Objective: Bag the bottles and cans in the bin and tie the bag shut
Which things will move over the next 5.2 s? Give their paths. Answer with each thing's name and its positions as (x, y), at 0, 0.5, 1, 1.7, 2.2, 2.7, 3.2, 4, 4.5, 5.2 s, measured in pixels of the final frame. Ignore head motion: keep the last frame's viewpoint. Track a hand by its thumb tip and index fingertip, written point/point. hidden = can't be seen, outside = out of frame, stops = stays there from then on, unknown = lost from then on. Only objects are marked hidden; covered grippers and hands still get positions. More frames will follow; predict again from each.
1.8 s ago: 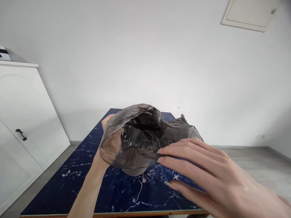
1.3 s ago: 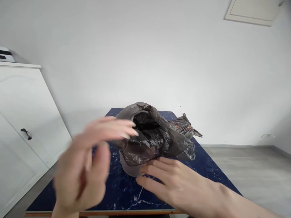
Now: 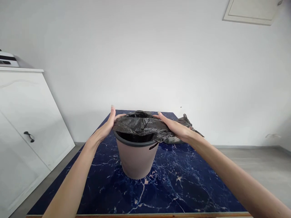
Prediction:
black bin liner: (141, 125) (140, 126) (139, 129) (139, 138) (140, 138) (139, 139) (139, 141) (146, 141) (196, 145) (224, 146)
taupe plastic waste bin: (137, 151) (137, 151) (137, 151) (137, 151) (137, 151) (137, 151) (137, 151) (144, 153) (188, 155) (212, 154)
left hand: (114, 108)/(127, 114) (108, 115)/(118, 114) (111, 131)/(111, 136) (115, 152)/(114, 153) (107, 119)/(121, 114) (109, 131)/(122, 124) (128, 159)/(117, 130) (121, 174)/(114, 154) (121, 173)/(117, 156) (122, 173)/(119, 158)
right hand: (158, 113)/(151, 115) (165, 121)/(159, 114) (164, 144)/(163, 146) (162, 171)/(158, 170) (158, 119)/(157, 110) unknown

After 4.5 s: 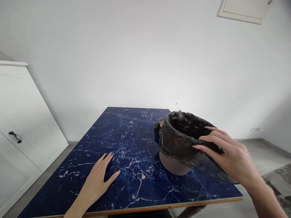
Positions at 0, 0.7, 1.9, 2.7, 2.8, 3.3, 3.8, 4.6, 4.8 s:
black bin liner: (191, 140) (216, 141) stops
taupe plastic waste bin: (183, 150) (205, 148) stops
right hand: (198, 146)/(199, 142) (208, 170)/(208, 168) (170, 173)/(167, 173) stops

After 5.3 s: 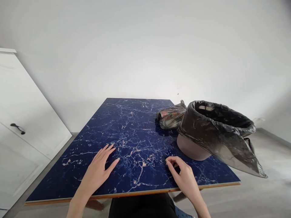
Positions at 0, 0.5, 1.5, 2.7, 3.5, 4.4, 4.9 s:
black bag of bottles and cans: (171, 117) (171, 117) (171, 117) (170, 116) (167, 119) (159, 117) (147, 122)
right hand: (169, 162)/(167, 163) (168, 162)/(167, 162) (169, 162)/(167, 163) (159, 129)/(162, 121) (156, 124)/(155, 117) (168, 120)/(171, 115) (153, 126)/(153, 122)

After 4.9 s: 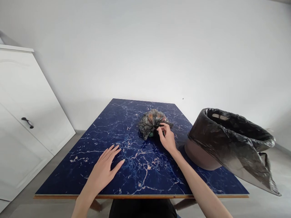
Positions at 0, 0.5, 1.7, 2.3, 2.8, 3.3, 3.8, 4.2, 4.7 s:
black bag of bottles and cans: (154, 124) (157, 122) (146, 130) (143, 134) (143, 130) (150, 130) (148, 130) stops
orange soda can: hidden hidden hidden hidden (140, 132) (142, 130) (122, 118) (104, 115) (110, 119)
left hand: (122, 162)/(122, 149) (144, 132)/(148, 129) (125, 125)/(122, 120) (133, 143)/(130, 146) (126, 138)/(117, 127) (143, 135)/(140, 126) (120, 119)/(122, 116) (104, 113)/(108, 115) (115, 120)/(106, 116)
right hand: (159, 128)/(160, 124) (152, 135)/(153, 130) (141, 159)/(140, 157) (143, 144)/(146, 150) (152, 139)/(151, 128) (156, 136)/(157, 121) (162, 134)/(163, 124) (161, 135)/(162, 126) (160, 136)/(161, 128)

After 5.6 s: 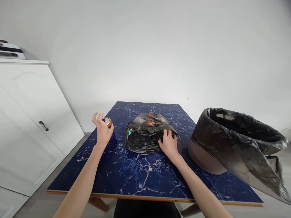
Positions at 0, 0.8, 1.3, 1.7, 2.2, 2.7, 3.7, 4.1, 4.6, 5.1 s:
black bag of bottles and cans: (149, 133) (149, 133) (149, 133) (149, 133) (149, 134) (151, 135) (152, 137) (149, 137) (149, 137) (143, 136)
orange soda can: (107, 124) (104, 124) (104, 123) (103, 124) (103, 124) (104, 129) stops
left hand: (113, 124)/(104, 113) (110, 123)/(101, 113) (110, 123)/(100, 112) (108, 125)/(99, 114) (111, 122)/(104, 115) (147, 160)/(147, 151) (141, 167)/(141, 158) stops
right hand: (162, 138)/(163, 132) (162, 137)/(162, 130) (160, 136)/(161, 129) (160, 136)/(161, 130) (159, 137)/(161, 127) (160, 143)/(158, 138) (156, 132)/(161, 126) (154, 134)/(154, 132) (149, 133)/(152, 130) (153, 152)/(159, 139)

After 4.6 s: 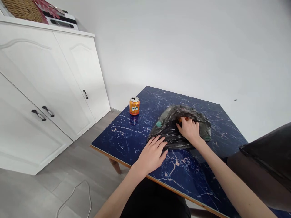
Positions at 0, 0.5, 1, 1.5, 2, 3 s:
black bag of bottles and cans: (180, 127) (183, 124) (190, 126) (190, 126) (185, 127) (194, 124)
orange soda can: hidden (195, 142) (164, 135) (129, 112) (135, 109) (135, 109)
left hand: (168, 152)/(169, 143) (171, 152)/(175, 143) (165, 145)/(158, 126) (135, 116)/(123, 105) (149, 126)/(149, 119) (166, 146)/(168, 144)
right hand: (179, 123)/(182, 121) (194, 144)/(202, 132) (184, 157)/(184, 137) (181, 134)/(175, 130) (191, 129)/(191, 121) (193, 129)/(197, 120)

